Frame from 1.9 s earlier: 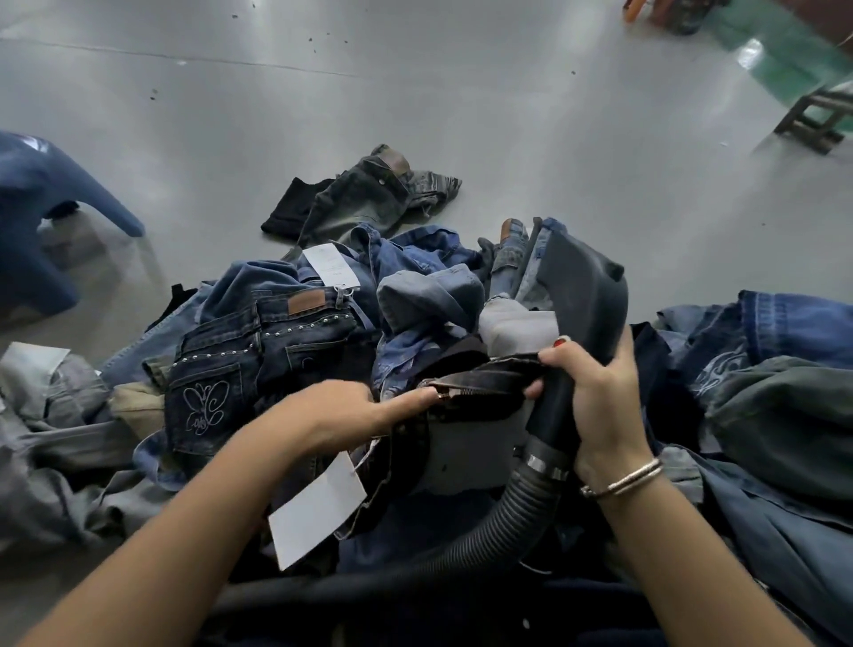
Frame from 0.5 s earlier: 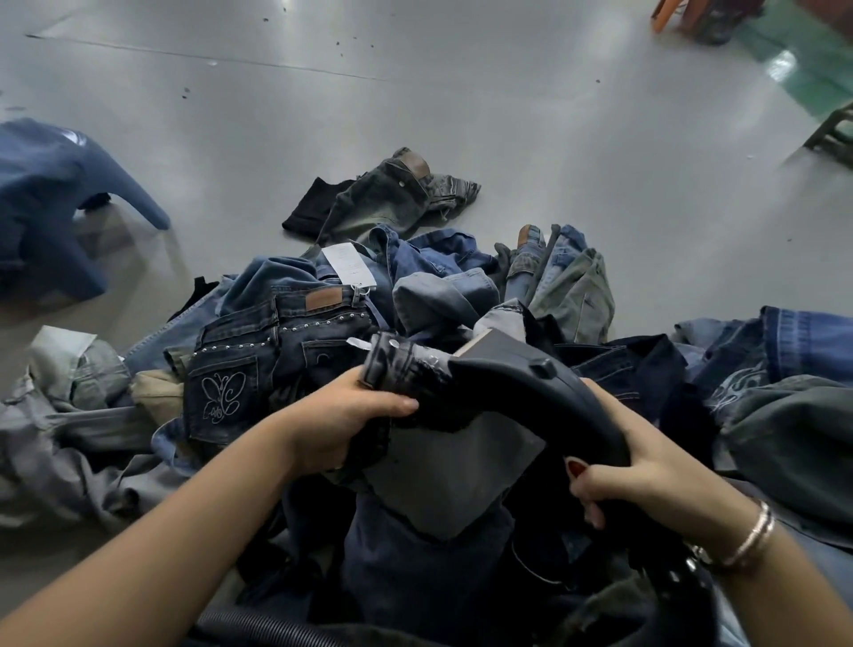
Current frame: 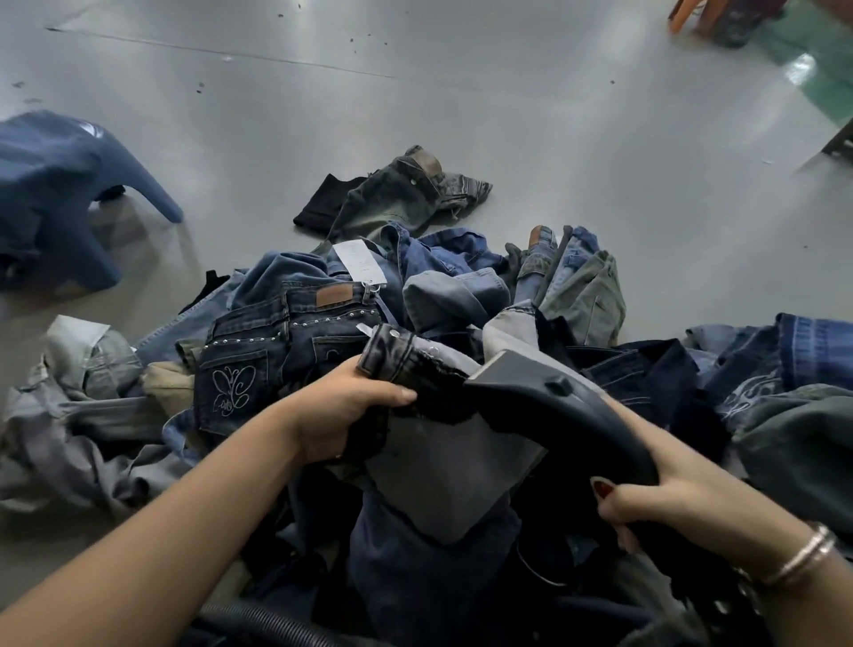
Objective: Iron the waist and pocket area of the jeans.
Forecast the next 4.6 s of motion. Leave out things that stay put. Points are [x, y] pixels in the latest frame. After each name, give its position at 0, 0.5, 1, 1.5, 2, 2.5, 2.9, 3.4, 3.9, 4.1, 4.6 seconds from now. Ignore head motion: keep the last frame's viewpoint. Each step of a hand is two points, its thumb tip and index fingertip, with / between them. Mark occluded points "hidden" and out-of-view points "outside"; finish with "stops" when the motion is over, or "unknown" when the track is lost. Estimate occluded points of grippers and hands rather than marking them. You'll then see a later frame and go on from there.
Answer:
black handheld steamer with hose: [573, 420] [581, 375] [540, 381] [542, 410] [552, 399] [553, 387] [573, 339] [573, 301] [637, 284] [650, 308] [538, 413]
grey jeans with dark waistband: [443, 438] [456, 438] [456, 460] [444, 431] [453, 434] [462, 425] [477, 418] [492, 360] [488, 367] [502, 382] [472, 366]
left hand: [414, 406]/[440, 381] [435, 419]/[455, 382] [457, 427]/[476, 408] [414, 325]/[462, 344] [411, 319]/[468, 340] [385, 285]/[478, 320] [390, 284]/[509, 332] [443, 297]/[518, 302] [516, 427]/[533, 430] [483, 352]/[522, 381] [437, 324]/[500, 347]
right hand: [599, 511]/[556, 406] [593, 481]/[565, 369] [546, 472]/[520, 369] [556, 495]/[522, 395] [565, 493]/[536, 392] [562, 490]/[534, 387] [560, 435]/[557, 346] [519, 359]/[563, 291] [572, 311]/[616, 280] [598, 336]/[629, 308] [524, 508]/[516, 417]

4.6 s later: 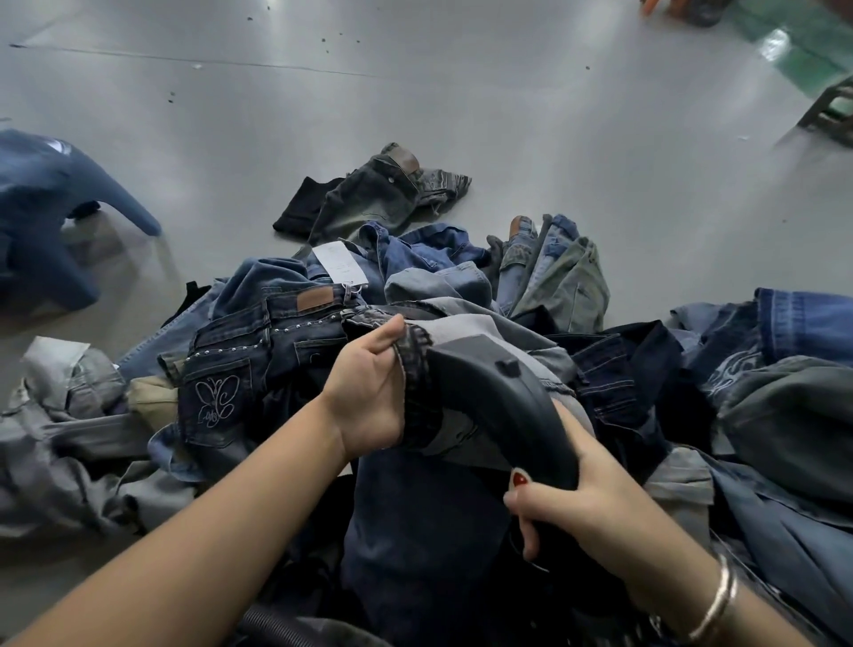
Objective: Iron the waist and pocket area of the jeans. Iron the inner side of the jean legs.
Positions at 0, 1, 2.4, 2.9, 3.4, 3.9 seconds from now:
black handheld steamer with hose: [509, 403] [532, 347] [510, 388] [552, 336] [539, 354] [528, 369]
grey jeans with dark waistband: [446, 360] [462, 390] [445, 326] [431, 357] [582, 366] [786, 378]
left hand: [410, 320]/[473, 339] [393, 306]/[507, 354] [394, 312]/[444, 308] [408, 310]/[411, 316] unknown
right hand: [498, 499]/[487, 408] [503, 406]/[506, 360] [500, 470]/[486, 398] [513, 393]/[531, 333] unknown

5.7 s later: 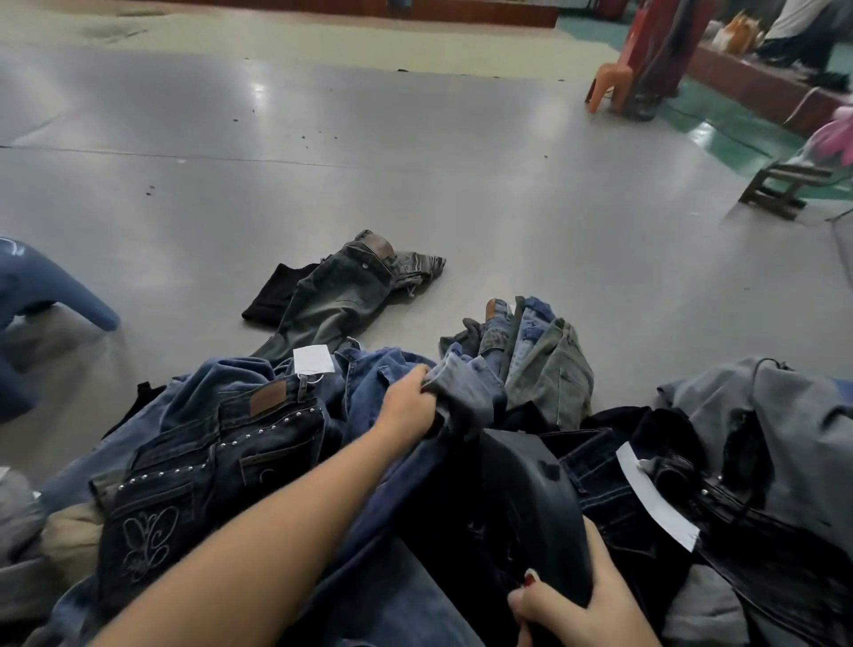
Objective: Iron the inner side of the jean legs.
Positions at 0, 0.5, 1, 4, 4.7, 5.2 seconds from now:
black handheld steamer with hose: [540, 514] [757, 496] [663, 502] [487, 511] [531, 461] [557, 442]
blue jeans with flap pockets: [464, 384] [420, 410] [365, 441] [408, 512] [405, 496] [426, 490]
right hand: [498, 600]/[524, 510] [679, 554]/[711, 529] [608, 571]/[630, 523] [452, 570]/[469, 519] [486, 506]/[508, 466] [475, 479]/[545, 415]

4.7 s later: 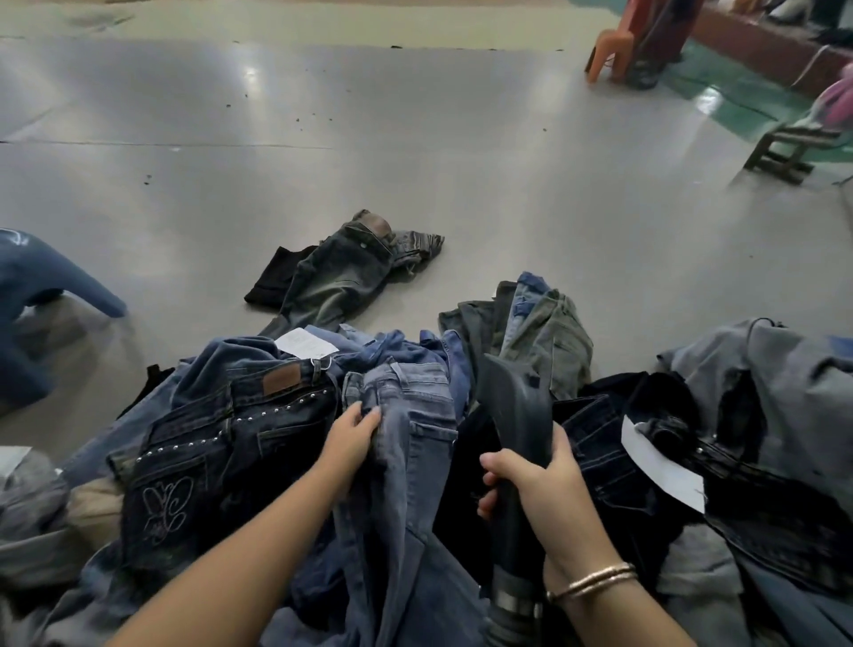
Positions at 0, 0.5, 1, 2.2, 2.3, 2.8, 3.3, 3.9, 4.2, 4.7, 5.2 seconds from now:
black handheld steamer with hose: [521, 416] [544, 395] [586, 336] [568, 361] [566, 359] [612, 343] [608, 342] [553, 341] [527, 339] [538, 342] [513, 340]
blue jeans with flap pockets: [407, 460] [422, 444] [495, 430] [459, 444] [459, 447] [476, 450] [465, 442] [411, 463] [393, 468] [381, 455] [360, 462]
left hand: [378, 414]/[385, 417] [459, 539]/[498, 448] [440, 503]/[484, 430] [413, 416]/[457, 421] [410, 422]/[441, 420] [440, 468]/[450, 483] [428, 463]/[426, 433] [335, 497]/[394, 481] [344, 359]/[391, 374] [380, 368]/[414, 381] [320, 366]/[365, 356]
right hand: [479, 459]/[500, 423] [466, 431]/[534, 372] [533, 417]/[522, 350] [504, 408]/[537, 357] [503, 405]/[535, 355] [528, 402]/[580, 334] [531, 399]/[577, 335] [506, 413]/[521, 347] [478, 399]/[500, 342] [492, 405]/[512, 341] [468, 405]/[491, 346]

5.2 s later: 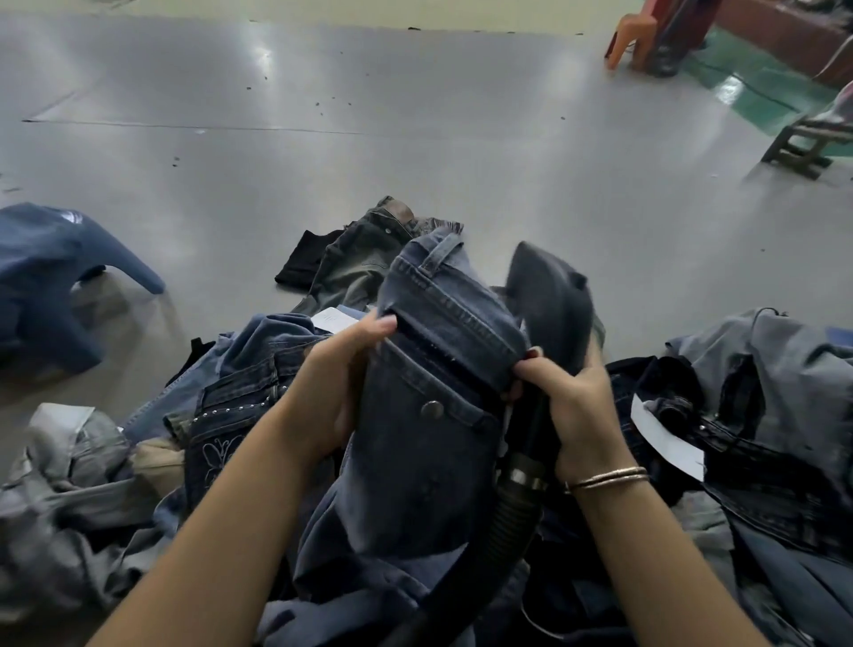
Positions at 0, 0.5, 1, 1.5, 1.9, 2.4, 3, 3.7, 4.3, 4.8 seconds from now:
black handheld steamer with hose: [553, 313] [587, 337] [599, 311] [648, 316] [626, 318] [535, 394] [555, 403] [534, 420] [525, 439] [538, 407]
blue jeans with flap pockets: [429, 407] [432, 447] [484, 398] [514, 396] [501, 396] [422, 436] [454, 461] [465, 499] [466, 506] [469, 492]
left hand: [403, 328]/[437, 322] [397, 450]/[446, 425] [463, 380]/[433, 380] [452, 409]/[470, 410] [454, 414]/[474, 379] [436, 390]/[430, 363] [442, 438]/[462, 407] [425, 488]/[471, 454] [424, 467]/[468, 434] [432, 462]/[477, 429]
right hand: [515, 365]/[532, 319] [537, 399]/[555, 337] [538, 351]/[572, 317] [585, 350]/[616, 315] [570, 346]/[597, 317] [571, 457]/[526, 408] [591, 457]/[543, 438] [585, 473]/[548, 441] [583, 485]/[551, 447] [581, 452]/[536, 437]

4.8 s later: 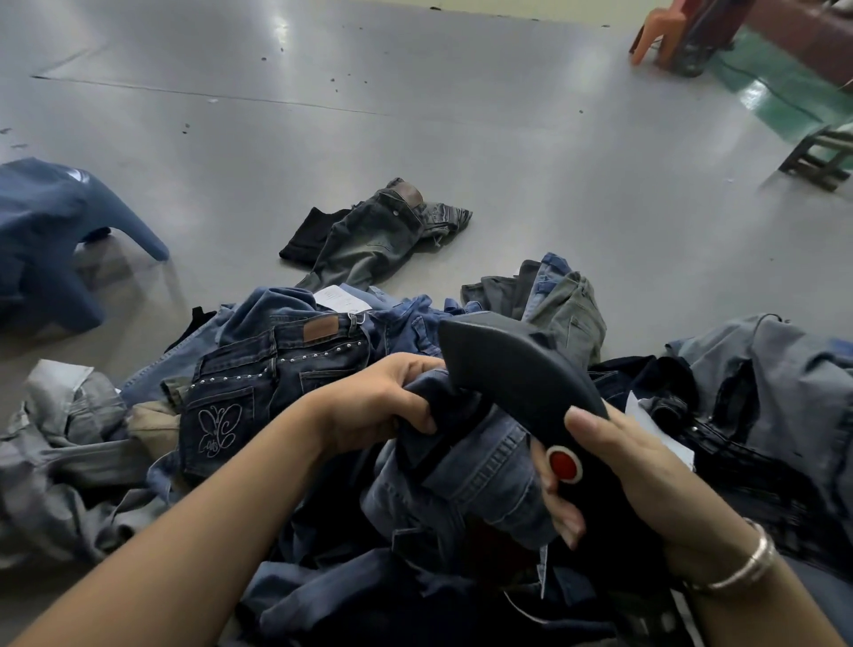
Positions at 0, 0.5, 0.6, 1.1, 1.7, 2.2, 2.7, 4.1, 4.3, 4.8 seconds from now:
black handheld steamer with hose: [536, 383] [525, 389] [508, 389] [514, 346] [576, 309] [658, 280] [654, 316] [620, 345] [592, 345] [574, 331]
blue jeans with flap pockets: [460, 467] [448, 452] [438, 464] [444, 468] [459, 424] [496, 363] [495, 389] [481, 441] [490, 457] [482, 475]
left hand: [425, 436]/[473, 406] [412, 416]/[456, 378] [423, 434]/[464, 401] [460, 449]/[493, 425] [441, 387]/[424, 399] [450, 372]/[468, 364] [492, 375]/[507, 396] [448, 382]/[480, 374] [473, 392]/[505, 391] [495, 454]/[510, 457]
right hand: [575, 426]/[531, 415] [568, 431]/[536, 399] [544, 427]/[506, 392] [482, 402]/[486, 345] [526, 349]/[551, 315] [592, 318]/[606, 296] [603, 337]/[607, 315] [617, 360]/[584, 355] [540, 416]/[568, 341] [527, 389]/[548, 345]

